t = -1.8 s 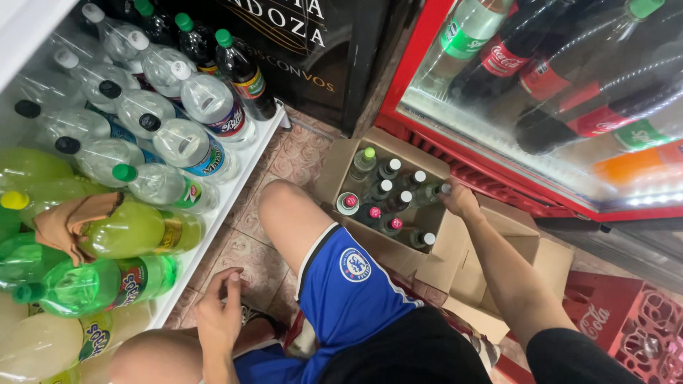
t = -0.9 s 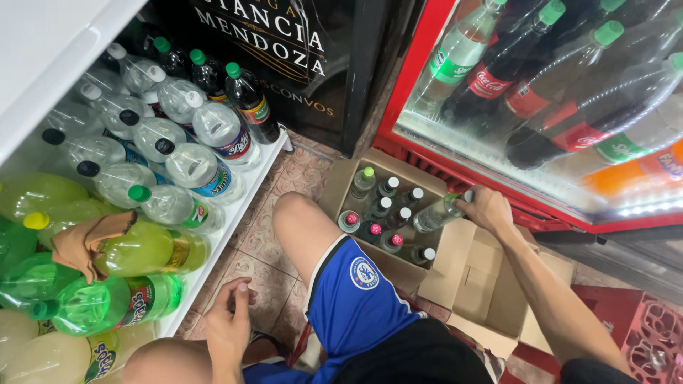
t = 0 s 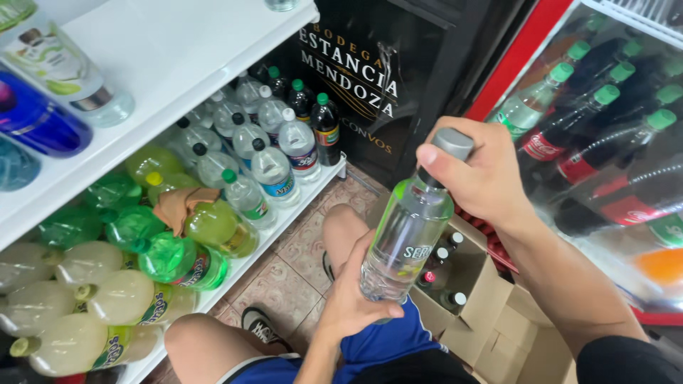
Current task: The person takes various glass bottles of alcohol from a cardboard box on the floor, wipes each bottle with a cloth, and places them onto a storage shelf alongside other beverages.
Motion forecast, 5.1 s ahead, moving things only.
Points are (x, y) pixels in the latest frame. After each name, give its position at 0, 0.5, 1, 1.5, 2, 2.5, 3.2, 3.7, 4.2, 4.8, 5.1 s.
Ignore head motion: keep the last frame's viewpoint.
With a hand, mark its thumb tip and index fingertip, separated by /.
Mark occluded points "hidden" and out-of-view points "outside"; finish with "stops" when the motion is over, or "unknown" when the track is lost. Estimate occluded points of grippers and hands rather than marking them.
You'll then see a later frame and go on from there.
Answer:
green-label Sernova vodka bottle: (411, 229) (364, 258) (273, 296) (214, 346) (220, 314) (239, 286) (226, 288) (266, 295) (249, 279) (229, 367) (200, 341)
orange-brown cloth: (184, 206) (184, 206) (184, 206) (179, 205) (241, 240) (203, 303) (232, 308) (241, 270) (276, 331) (267, 383) (240, 359)
left hand: (407, 316)/(379, 231) (371, 325)/(375, 266) (294, 348)/(299, 303) outside/(234, 342) (243, 359)/(244, 318) (298, 329)/(271, 301) (286, 335)/(244, 287) (299, 354)/(329, 314) (205, 383)/(237, 283) (169, 273)/(174, 320) (135, 286)/(147, 328)
right hand: (418, 152)/(429, 176) (390, 131)/(339, 190) (253, 222)/(249, 222) (213, 202)/(181, 197) (253, 216)/(225, 217) (209, 328)/(179, 276) (238, 319)/(213, 268) (228, 278)/(217, 205) (254, 364)/(262, 266) outside/(235, 337) outside/(238, 294)

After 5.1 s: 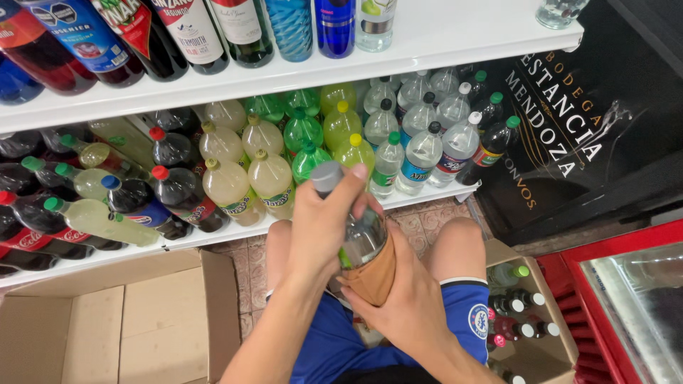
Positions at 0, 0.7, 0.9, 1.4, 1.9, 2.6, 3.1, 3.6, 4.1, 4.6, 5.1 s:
green-label Sernova vodka bottle: (361, 243) (388, 294) (388, 297) (367, 268) (322, 269) (315, 262) (390, 205) (457, 96) outside outside outside
orange-brown cloth: (374, 277) (363, 321) (355, 306) (396, 281) (360, 204) (315, 156) stops
left hand: (365, 174)/(355, 207) (358, 183)/(359, 213) (383, 196)/(372, 226) (370, 220)/(360, 250) (303, 251)/(305, 277) (313, 238)/(304, 259) (437, 153)/(426, 145) (525, 43)/(494, 27) outside outside outside
right hand: (345, 298)/(393, 231) (423, 295)/(362, 338) (415, 266)/(378, 270) (405, 269)/(386, 260) (349, 200)/(353, 180) (357, 276)/(317, 230) (373, 259)/(379, 211) (407, 171)/(436, 130) (511, 56)/(509, 42) (496, 65)/(508, 42) (496, 70)/(507, 47)

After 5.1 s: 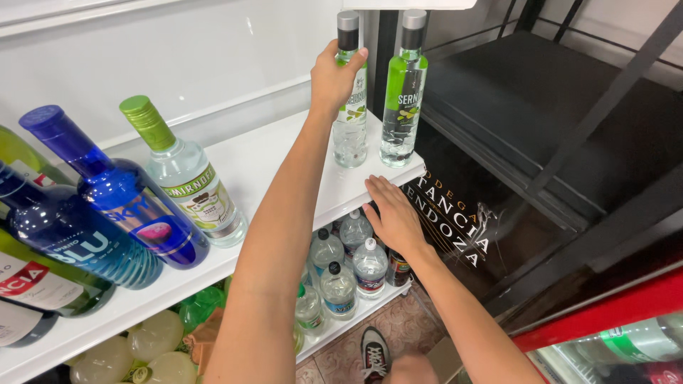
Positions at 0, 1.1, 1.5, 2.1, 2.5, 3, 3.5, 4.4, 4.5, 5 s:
green-label Sernova vodka bottle: (350, 101) (370, 89) (380, 85) (383, 87) (382, 85) (382, 86) (381, 87) (376, 116) stops
left hand: (366, 50)/(362, 50) (376, 155)/(354, 127) (385, 149)/(363, 123) (383, 151)/(367, 128) (383, 154)/(365, 125) (382, 152)/(365, 128) (382, 153)/(365, 128) (347, 367)/(356, 358) (341, 383)/(351, 380) outside
right hand: (366, 211)/(368, 186) (378, 170)/(408, 141) (378, 166)/(406, 136) (379, 167)/(406, 134) (380, 166)/(405, 134) (379, 167)/(406, 134) (377, 166)/(407, 135) (450, 338)/(445, 334) (474, 383)/(463, 381) outside

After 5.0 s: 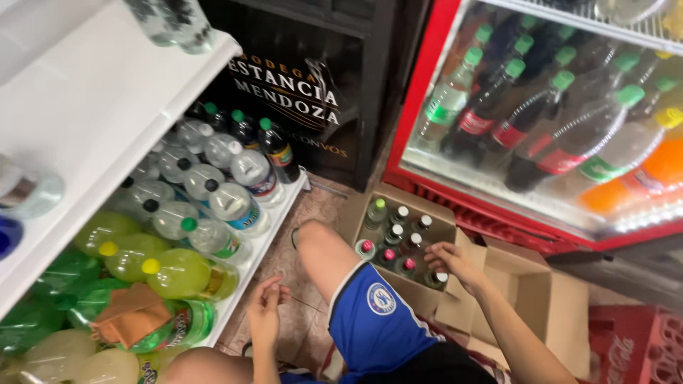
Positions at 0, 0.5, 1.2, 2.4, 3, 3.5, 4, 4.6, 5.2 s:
red-label Sernova vodka bottle: (410, 245) (410, 245) (414, 248) (434, 206) (297, 288) outside outside (182, 372) (197, 340)
orange-brown cloth: (130, 314) (130, 314) (130, 314) (130, 314) (130, 314) (133, 298) (143, 298) (183, 362) (237, 298)
left hand: (275, 290)/(282, 284) (269, 297)/(275, 290) (268, 301)/(275, 295) (312, 272)/(319, 263) (285, 320)/(333, 283) outside/(270, 383) outside outside/(215, 366) outside/(243, 339)
right hand: (435, 253)/(428, 258) (436, 249)/(439, 250) (426, 253)/(423, 256) (475, 167)/(487, 181) (268, 232)/(272, 225) (148, 318)/(151, 296) (119, 307)/(146, 312) outside (230, 312)/(212, 301)

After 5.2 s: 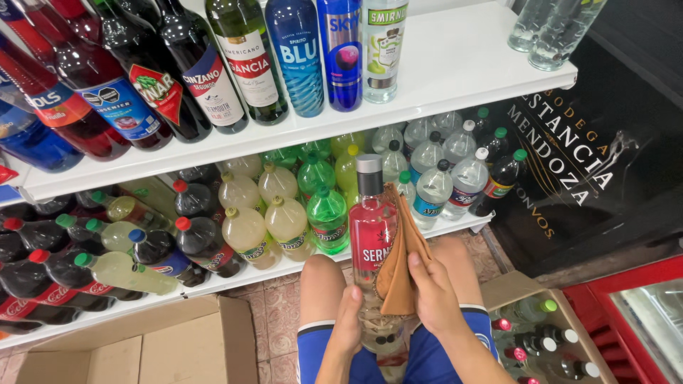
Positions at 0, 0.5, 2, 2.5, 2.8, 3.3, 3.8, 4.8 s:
red-label Sernova vodka bottle: (376, 254) (357, 263) (372, 271) (383, 275) (389, 274) (409, 252) (406, 259) (432, 277)
orange-brown cloth: (403, 256) (445, 224) (500, 272) (464, 276) (483, 277) (440, 258) (460, 263) (480, 237)
left hand: (360, 294)/(388, 285) (341, 297)/(382, 296) (354, 300)/(395, 304) (363, 304)/(405, 313) (370, 302)/(408, 306) (407, 299)/(411, 302) (397, 296)/(410, 293) (428, 322)/(422, 291)
right hand: (414, 259)/(400, 241) (488, 206)/(470, 206) (553, 233)/(567, 256) (470, 272)/(490, 264) (483, 267)/(477, 255) (442, 277)/(448, 267) (479, 261)/(446, 246) (429, 267)/(449, 257)

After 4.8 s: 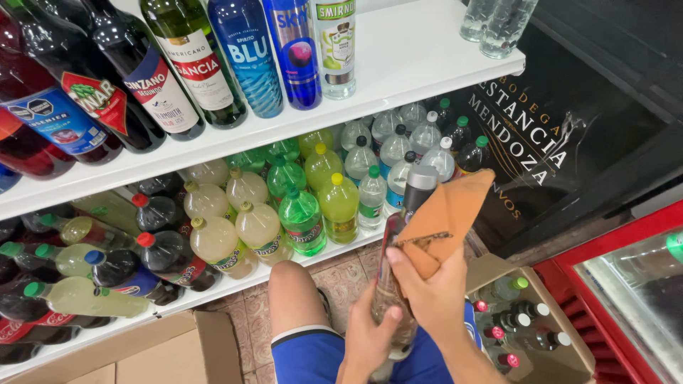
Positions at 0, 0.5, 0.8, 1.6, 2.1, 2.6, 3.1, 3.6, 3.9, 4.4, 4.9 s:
red-label Sernova vodka bottle: (401, 267) (404, 276) (401, 271) (394, 274) (374, 304) (368, 284) (388, 303) (387, 292) (394, 305) (395, 321) (358, 295)
orange-brown cloth: (443, 222) (438, 229) (434, 230) (430, 301) (412, 292) (409, 306) (421, 327) (406, 317) (420, 324) (371, 342) (400, 297)
left hand: (400, 311)/(395, 281) (371, 299)/(423, 319) (377, 292)/(406, 309) (353, 280)/(349, 234) (370, 205)/(361, 218) (366, 236)/(349, 238) (429, 297)/(413, 285) (413, 244)/(397, 266) (427, 258)/(415, 288) (405, 272)/(381, 304) (343, 264)/(336, 291)
right hand: (396, 256)/(415, 245) (420, 256)/(416, 206) (417, 247)/(422, 212) (405, 323)/(393, 264) (421, 313)/(383, 263) (418, 306)/(401, 279) (404, 268)/(387, 266) (408, 276)/(394, 301) (416, 270)/(401, 296) (405, 274)/(400, 276) (376, 272)/(359, 283)

